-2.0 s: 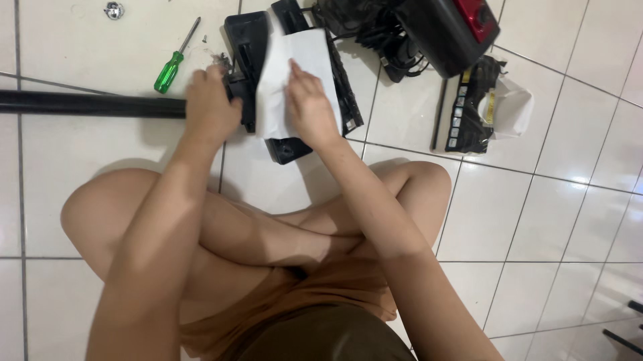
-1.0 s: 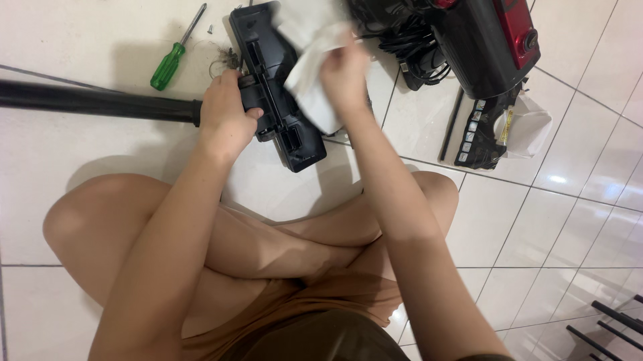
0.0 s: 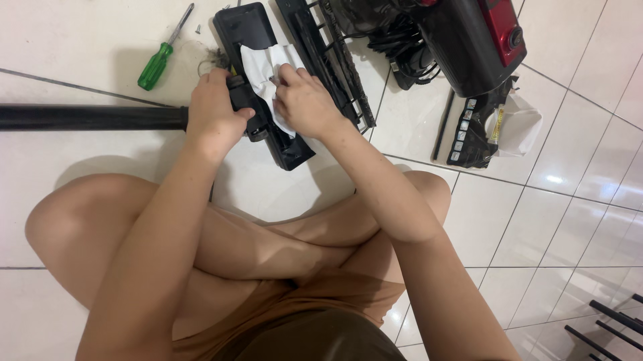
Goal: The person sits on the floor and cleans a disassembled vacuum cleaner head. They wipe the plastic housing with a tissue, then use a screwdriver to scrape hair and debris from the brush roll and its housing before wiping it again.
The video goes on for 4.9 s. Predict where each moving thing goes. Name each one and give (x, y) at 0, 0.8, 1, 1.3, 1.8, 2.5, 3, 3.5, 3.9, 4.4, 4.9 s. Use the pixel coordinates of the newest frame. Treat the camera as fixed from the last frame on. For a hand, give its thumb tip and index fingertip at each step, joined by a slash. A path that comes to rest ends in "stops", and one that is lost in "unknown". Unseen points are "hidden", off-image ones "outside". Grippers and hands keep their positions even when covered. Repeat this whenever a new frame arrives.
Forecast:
white tissue: (269, 75) (289, 94) (287, 88) (295, 92) (296, 88) (288, 111) (289, 125) (288, 144) (297, 138) (294, 149) (287, 71)
black vacuum head with tube: (260, 88) (258, 91) (257, 92) (259, 92) (257, 91) (252, 90) (255, 98) (259, 108) (261, 108) (264, 114) (268, 115)
left hand: (251, 112)/(228, 77) (251, 117)/(228, 82) (251, 117)/(229, 83) (252, 118)/(229, 83) (254, 114)/(230, 80) (247, 117)/(225, 78) (245, 123)/(225, 83) (243, 127)/(230, 86) (244, 126)/(232, 88) (249, 131)/(235, 93) (268, 184)/(254, 100)
right hand: (277, 103)/(283, 100) (287, 95)/(278, 85) (278, 97)/(274, 90) (282, 105)/(271, 81) (293, 124)/(275, 67) (293, 123)/(270, 71) (291, 120)/(266, 76) (290, 136)/(269, 101) (301, 124)/(293, 111) (292, 135)/(281, 124) (279, 70)/(270, 59)

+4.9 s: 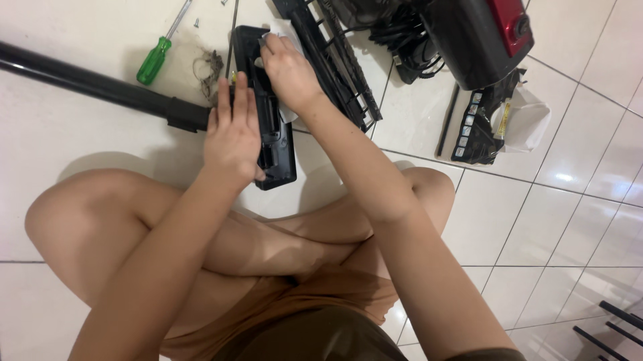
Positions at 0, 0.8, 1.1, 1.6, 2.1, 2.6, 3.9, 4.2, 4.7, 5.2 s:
white tissue: (281, 65) (278, 102) (279, 99) (286, 131) (290, 153) (311, 139) (270, 91) (265, 88) (279, 94) (281, 92)
black vacuum head with tube: (261, 108) (259, 110) (259, 108) (255, 96) (261, 102) (266, 106) (262, 102) (262, 104) (267, 109) (270, 109)
left hand: (261, 178)/(247, 92) (258, 191)/(257, 103) (264, 192)/(258, 103) (264, 180)/(253, 94) (268, 188)/(270, 96) (241, 151)/(225, 82) (250, 142)/(238, 88) (250, 142)/(240, 89) stops
right hand: (273, 64)/(264, 53) (277, 115)/(278, 100) (283, 111)/(285, 105) (284, 158)/(291, 139) (298, 159)/(301, 152) (331, 138)/(321, 122) (271, 75)/(272, 65) (265, 69)/(258, 64) (275, 70)/(281, 69) (267, 54)/(271, 45)

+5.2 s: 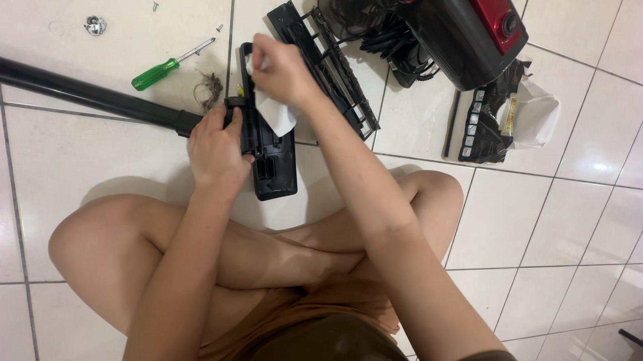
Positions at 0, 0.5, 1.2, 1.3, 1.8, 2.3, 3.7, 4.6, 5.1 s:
white tissue: (273, 105) (282, 127) (283, 194) (290, 201) (347, 172) (318, 196) (300, 191) (328, 187) (343, 177)
black vacuum brush frame: (337, 73) (337, 73) (337, 73) (337, 73) (337, 73) (337, 73) (336, 87) (344, 90) (329, 86)
long black plastic cover plate: (312, 68) (312, 68) (312, 68) (312, 68) (312, 68) (312, 68) (333, 118) (355, 135) (362, 151)
left hand: (249, 159)/(236, 109) (249, 160)/(232, 105) (249, 161)/(228, 108) (250, 160)/(228, 108) (318, 197)/(297, 136) (312, 204)/(320, 184) (301, 195)/(287, 178) (319, 180)/(317, 159) (351, 145)/(346, 133)
right hand: (257, 70)/(259, 62) (276, 90)/(271, 85) (279, 163)/(278, 156) (282, 171)/(280, 163) (353, 162)/(362, 148) (361, 151)/(374, 141) (347, 172)/(379, 138) (348, 168)/(386, 141) (355, 169)/(404, 145)

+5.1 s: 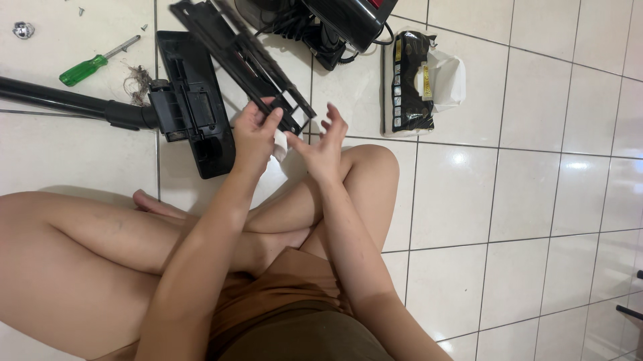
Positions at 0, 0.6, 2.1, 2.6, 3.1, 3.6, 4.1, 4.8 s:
white tissue: (278, 145) (310, 131) (278, 128) (288, 124) (276, 135) (285, 134) (279, 151) (272, 140)
black vacuum brush frame: (253, 64) (204, 53) (237, 72) (228, 84) (244, 86) (228, 90) (246, 88) (217, 80)
long black plastic cover plate: (231, 62) (264, 87) stops
left hand: (278, 112)/(274, 103) (255, 92)/(248, 84) (264, 119)/(255, 110) (247, 118)/(245, 113) (265, 132)/(258, 115) (246, 128)/(243, 126) (264, 138)/(261, 128) (243, 122)/(237, 122)
right hand: (289, 137)/(330, 109) (326, 142)/(323, 140) (278, 137)/(281, 126) (304, 118)/(299, 112) (273, 143)/(275, 135) (292, 129)/(293, 125) (274, 153)/(277, 145) (277, 142)/(273, 133)

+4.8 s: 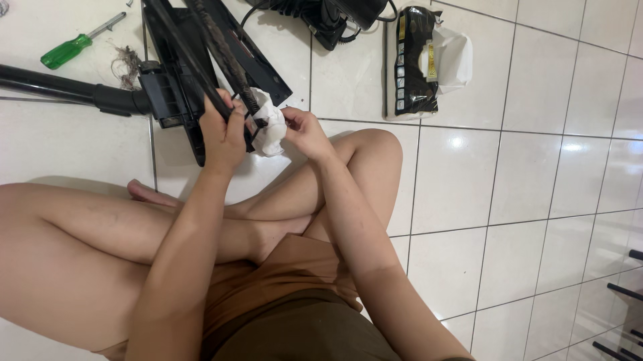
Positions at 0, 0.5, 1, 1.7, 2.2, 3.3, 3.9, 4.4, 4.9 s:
white tissue: (268, 125) (272, 133) (281, 149) (271, 131) (286, 111) (275, 107) (285, 105) (261, 110) (282, 105)
black vacuum brush frame: (209, 60) (235, 66) (272, 65) (234, 67) (214, 75) (257, 80) (242, 81) (272, 84) (275, 89)
left hand: (238, 105)/(231, 105) (255, 118)/(251, 115) (265, 136)/(259, 117) (254, 120)/(251, 113) (244, 117)/(241, 114) (271, 133)/(268, 123) (258, 129)/(254, 115) (277, 144)/(273, 127) (277, 146)/(268, 128)
right hand: (273, 128)/(270, 118) (273, 134)/(269, 129) (281, 147)/(287, 141) (269, 126)/(267, 118) (295, 99)/(290, 99) (274, 116)/(283, 115) (296, 104)/(290, 100) (278, 108)/(283, 108) (279, 110)/(288, 116)

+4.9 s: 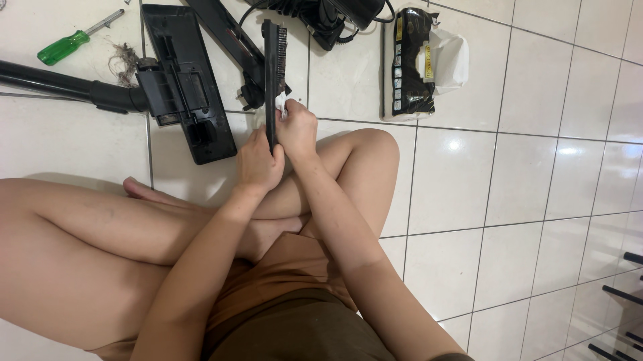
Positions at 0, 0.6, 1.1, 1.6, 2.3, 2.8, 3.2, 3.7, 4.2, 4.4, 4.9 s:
white tissue: (281, 104) (275, 114) (264, 124) (272, 114) (270, 124) (270, 130) (266, 117) (284, 108) (271, 127) stops
black vacuum brush frame: (274, 88) (276, 97) (245, 99) (235, 100) (253, 116) (254, 116) (251, 115) (241, 111) (248, 115) stops
left hand: (276, 145)/(268, 126) (272, 129)/(257, 109) (244, 105)/(243, 108) (240, 105)/(242, 109) (244, 105)/(245, 98) (259, 115)/(255, 109) (262, 114)/(253, 115) (247, 107)/(240, 109) (257, 114)/(253, 113) (251, 110)/(245, 111) (254, 117)/(251, 111)
right hand: (278, 109)/(288, 115) (284, 110)/(285, 112) (265, 119)/(271, 118) (287, 106)/(286, 100) (270, 114)/(271, 107) (268, 118)/(270, 106) (268, 118)/(270, 108) (294, 103)/(295, 99) (269, 119)/(267, 104) (268, 121)/(273, 106) (275, 106)/(265, 103)

